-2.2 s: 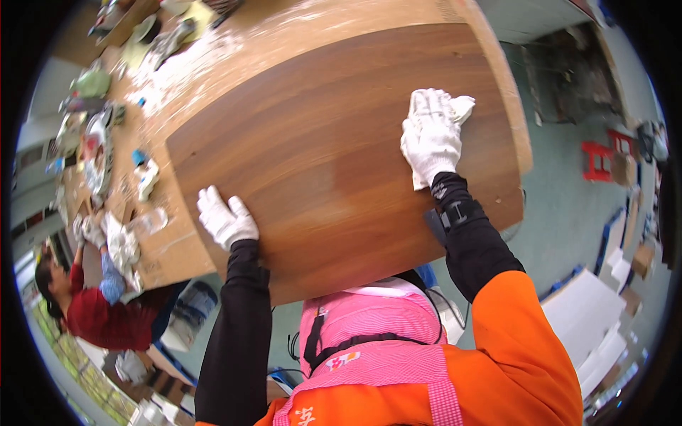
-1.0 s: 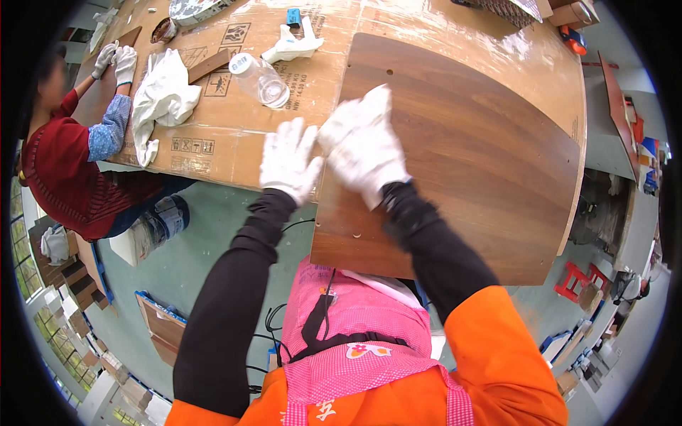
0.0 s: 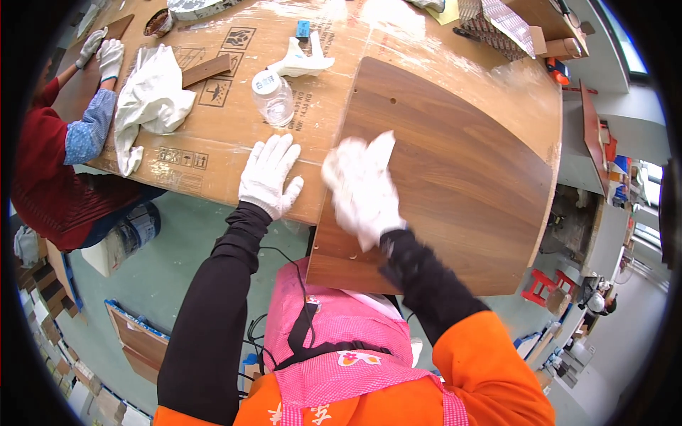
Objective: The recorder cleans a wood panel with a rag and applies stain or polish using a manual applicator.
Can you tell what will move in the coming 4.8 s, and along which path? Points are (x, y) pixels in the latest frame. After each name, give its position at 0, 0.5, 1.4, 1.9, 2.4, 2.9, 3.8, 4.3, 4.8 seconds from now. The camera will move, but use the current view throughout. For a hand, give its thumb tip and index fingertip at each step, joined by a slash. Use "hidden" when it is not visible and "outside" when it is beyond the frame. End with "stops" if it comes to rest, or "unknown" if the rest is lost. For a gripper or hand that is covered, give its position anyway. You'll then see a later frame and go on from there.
white wiping rag: (360, 176) (410, 116) (340, 154) (431, 233) (333, 263) (328, 254) (421, 261) (501, 277) (493, 276)
left hand: (296, 180)/(297, 146) (297, 181)/(296, 148) (297, 177)/(297, 145) (295, 172)/(298, 143) (297, 170)/(298, 139) (289, 168)/(292, 138) (315, 174)/(314, 145) (421, 215)/(420, 187) (417, 207)/(417, 181)
right hand: (342, 189)/(344, 162) (387, 111)/(399, 83) (322, 186)/(317, 153) (415, 243)/(416, 217) (344, 298)/(322, 287) (322, 293)/(310, 277) (402, 284)/(398, 269) (497, 280)/(507, 266) (491, 276)/(509, 266)

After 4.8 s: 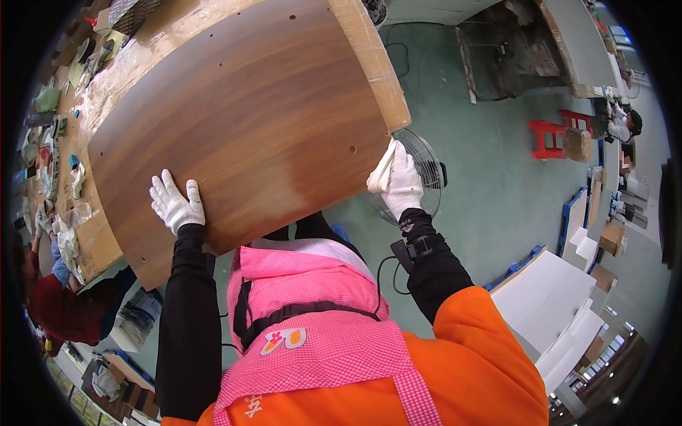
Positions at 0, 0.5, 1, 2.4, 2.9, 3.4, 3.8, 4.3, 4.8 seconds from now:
white wiping rag: (382, 170) (384, 206) (348, 139) (241, 202) (204, 229) (139, 277) (159, 169) (113, 88) (104, 93)
clear plastic bottle with white cap: (77, 216) (77, 216) (77, 216) (77, 216) (77, 216) (77, 216) (77, 216) (84, 231) (86, 225)
right hand: (380, 172)/(400, 143) (384, 198)/(379, 200) (344, 150)/(344, 113) (248, 240)/(220, 232) (213, 260)/(194, 258) (135, 279)/(130, 276) (139, 166)/(142, 164) (89, 81)/(104, 82) (94, 175)/(87, 174)

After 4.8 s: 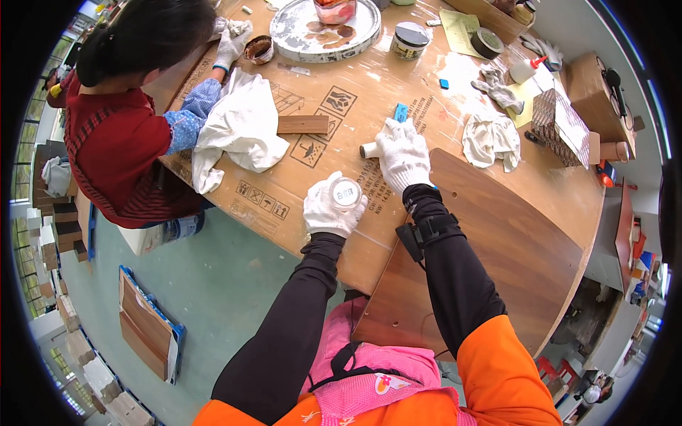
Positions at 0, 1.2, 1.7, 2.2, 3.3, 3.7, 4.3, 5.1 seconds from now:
cloth-wrapped stain applicator: (382, 147) (455, 304) (437, 346) (451, 354) (449, 22) outside outside outside
clear plastic bottle with white cap: (343, 196) (315, 154) (343, 182) stops
left hand: (361, 200)/(335, 175) (332, 173)/(299, 147) (421, 351)/(456, 336) (430, 363)/(451, 351) (249, 119)/(247, 104) (267, 121)/(266, 110) (268, 125)/(269, 117) (268, 126)/(268, 117)
right hand: (389, 157)/(382, 141) (452, 304)/(451, 299) (430, 349)/(438, 338) (436, 371)/(447, 342) (440, 31)/(441, 29) outside (346, 12)/outside (345, 12)/outside

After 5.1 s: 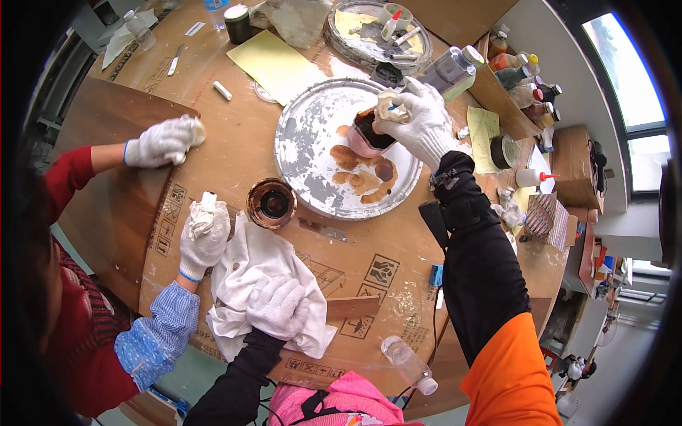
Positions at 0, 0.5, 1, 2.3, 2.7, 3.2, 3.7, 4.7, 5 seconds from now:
cloth-wrapped stain applicator: (392, 108) (395, 104) (411, 110) (452, 103) (543, 198) (576, 327) (578, 287) (404, 91) (402, 108)
left hand: (302, 298)/(301, 290) (302, 298)/(301, 291) (303, 298)/(302, 291) (305, 294)/(304, 289) (300, 288)/(299, 282) (289, 277)/(288, 270) (297, 285)/(296, 277) unknown
right hand: (379, 130)/(390, 102) (380, 126)/(395, 100) (398, 122)/(415, 105) (442, 105)/(439, 101) (564, 201)/(541, 185) (588, 328)/(579, 318) (572, 299)/(569, 272) (389, 113)/(399, 97) (387, 123)/(396, 108)

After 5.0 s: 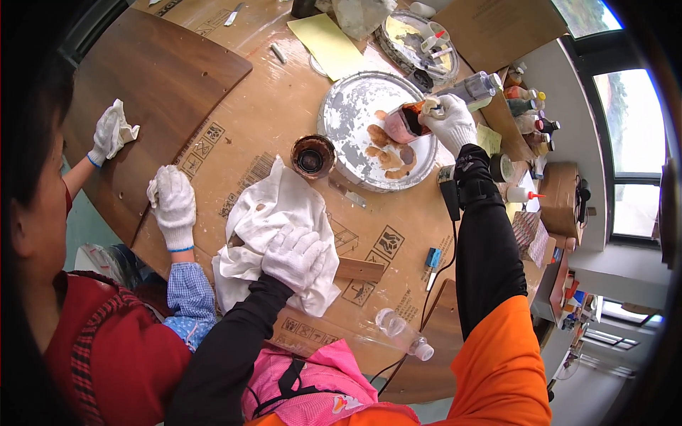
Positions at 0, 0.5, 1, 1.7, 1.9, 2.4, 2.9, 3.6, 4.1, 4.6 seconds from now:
cloth-wrapped stain applicator: (432, 109) (467, 103) (541, 246) outside outside outside (473, 411) (494, 381) stops
left hand: (320, 254)/(320, 250) (320, 252)/(320, 248) (311, 247)/(312, 240) (291, 219)/(290, 203) (328, 312)/(328, 300) (424, 383)/(431, 383) (439, 340)/(449, 329) (448, 342)/(461, 331) unknown
right hand: (417, 118)/(426, 108) (459, 110)/(458, 104) (558, 244)/(546, 234) outside outside outside (471, 409)/(473, 406) (490, 381)/(493, 378) stops

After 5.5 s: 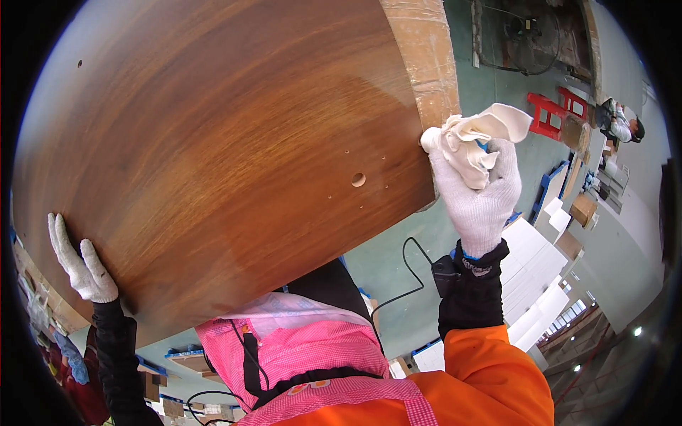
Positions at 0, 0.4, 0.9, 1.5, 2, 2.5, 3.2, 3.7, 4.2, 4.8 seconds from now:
cloth-wrapped stain applicator: (471, 143) (483, 140) (486, 134) (479, 142) (485, 147) (486, 134) (484, 135) (481, 139) (479, 144) (480, 167)
right hand: (434, 150)/(463, 125) (442, 145)/(475, 123) (441, 140)/(474, 118) (438, 150)/(472, 127) (445, 147)/(474, 127) (443, 142)/(476, 124) (445, 151)/(475, 126) (439, 154)/(472, 134) (438, 161)/(466, 143) (440, 177)/(470, 158)

